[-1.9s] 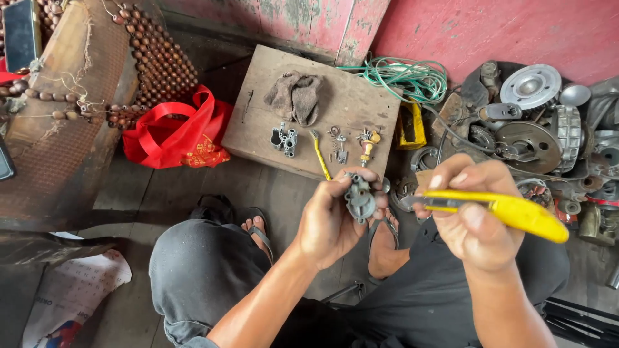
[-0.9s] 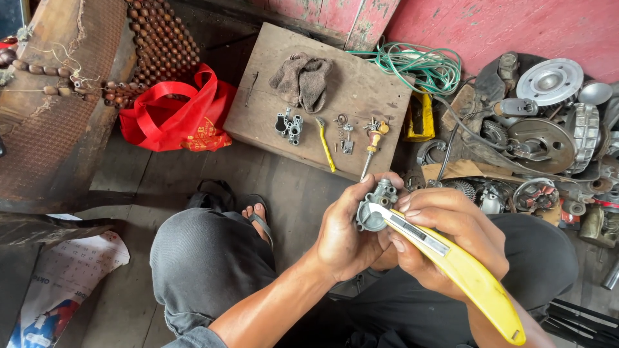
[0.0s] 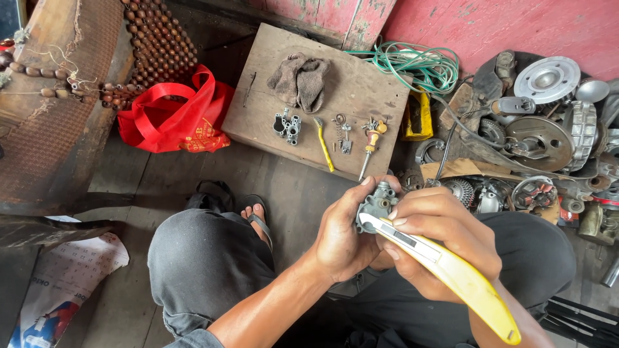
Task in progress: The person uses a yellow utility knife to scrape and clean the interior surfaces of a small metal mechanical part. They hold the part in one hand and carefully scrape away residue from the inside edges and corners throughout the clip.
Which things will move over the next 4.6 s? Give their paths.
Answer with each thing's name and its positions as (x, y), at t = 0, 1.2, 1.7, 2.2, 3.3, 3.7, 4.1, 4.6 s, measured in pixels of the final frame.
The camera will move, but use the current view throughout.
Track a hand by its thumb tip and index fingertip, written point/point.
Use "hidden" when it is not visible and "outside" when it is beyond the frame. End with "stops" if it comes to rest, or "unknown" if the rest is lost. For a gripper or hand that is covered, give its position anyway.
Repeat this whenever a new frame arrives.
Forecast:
right hand: (391, 250)/(398, 226) (394, 248)/(399, 223) (391, 242)/(402, 220) (393, 237)/(403, 220) (397, 249)/(402, 224) (398, 256)/(398, 229) (393, 241)/(404, 224) (393, 241)/(407, 224)

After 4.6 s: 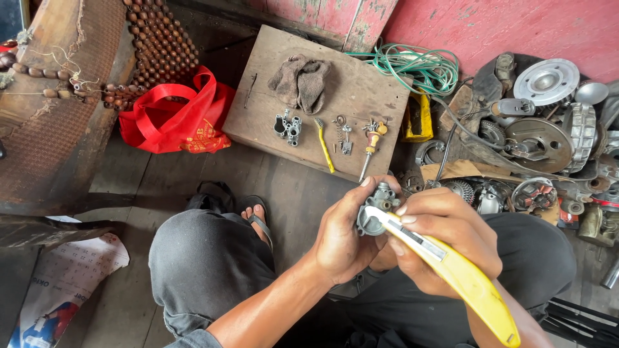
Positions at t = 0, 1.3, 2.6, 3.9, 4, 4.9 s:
yellow utility knife: (455, 267) (456, 266) (434, 269) (441, 271) stops
right hand: (394, 240)/(408, 223) (403, 256)/(403, 231) (389, 242)/(401, 222) (390, 248)/(405, 228) (388, 247)/(402, 227) (384, 247)/(398, 227)

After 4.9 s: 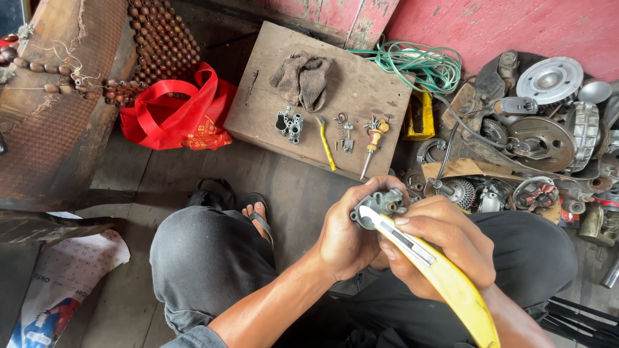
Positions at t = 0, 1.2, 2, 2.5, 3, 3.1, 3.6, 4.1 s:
yellow utility knife: (442, 269) (449, 261) (450, 267) (445, 270) (445, 273) (445, 274) (480, 278) (464, 273)
left hand: (376, 180)/(400, 199) (373, 178)/(399, 187) (371, 179)/(395, 181) (367, 181)/(390, 181) (366, 182)/(390, 182) (366, 182)/(391, 182) (367, 179)/(394, 184) (366, 179)/(400, 178)
right hand: (387, 245)/(401, 224) (392, 240)/(411, 219) (398, 236)/(417, 221) (396, 241)/(415, 223) (400, 245)/(418, 226) (399, 249)/(416, 226) (436, 268)/(446, 240) (424, 251)/(434, 229)

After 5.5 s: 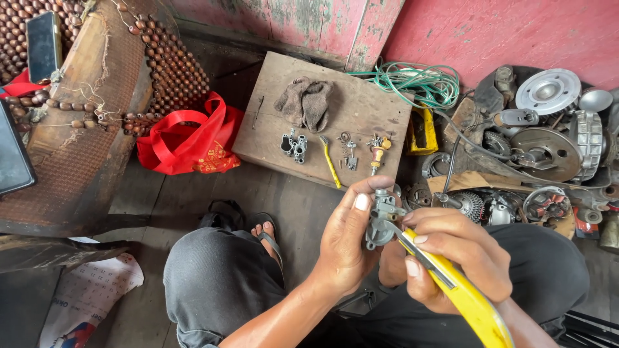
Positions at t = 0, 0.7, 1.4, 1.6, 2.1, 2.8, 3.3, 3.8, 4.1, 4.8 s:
left hand: (363, 196)/(389, 182) (360, 194)/(396, 176) (361, 194)/(396, 178) (361, 194)/(397, 177) (362, 194)/(397, 178) (361, 192)/(398, 181) (362, 192)/(399, 181) stops
right hand: (415, 259)/(421, 241) (422, 250)/(426, 231) (421, 251)/(430, 232) (416, 255)/(423, 238) (417, 255)/(427, 237) (415, 255)/(423, 237) (416, 258)/(424, 238) (414, 257)/(422, 237) (414, 257)/(419, 236) (412, 259)/(414, 235)

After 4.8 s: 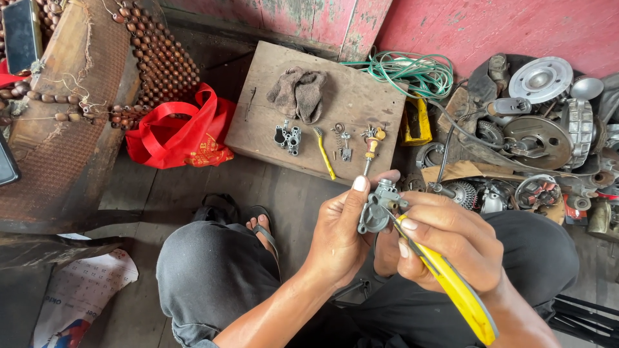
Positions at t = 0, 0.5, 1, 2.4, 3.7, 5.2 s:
yellow utility knife: (449, 276) (442, 277) (443, 277) (443, 278) (437, 283) (436, 283)
right hand: (407, 249)/(409, 225) (401, 251)/(404, 228) (402, 255)/(403, 229) (403, 249)/(404, 228) (398, 256)/(404, 231) (397, 257)/(403, 233)

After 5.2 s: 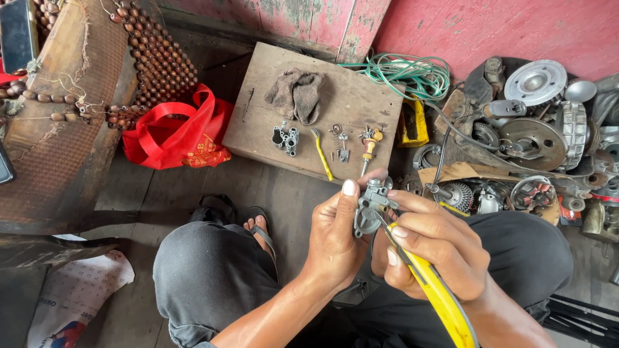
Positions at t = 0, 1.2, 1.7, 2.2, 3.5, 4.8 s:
yellow utility knife: (432, 282) (434, 278) (436, 277) (430, 274) (456, 263) (480, 260)
right hand: (394, 256)/(399, 232) (395, 249)/(402, 225) (396, 249)/(404, 228) (390, 245)/(398, 226) (415, 239)/(423, 219) (422, 232)/(415, 211)

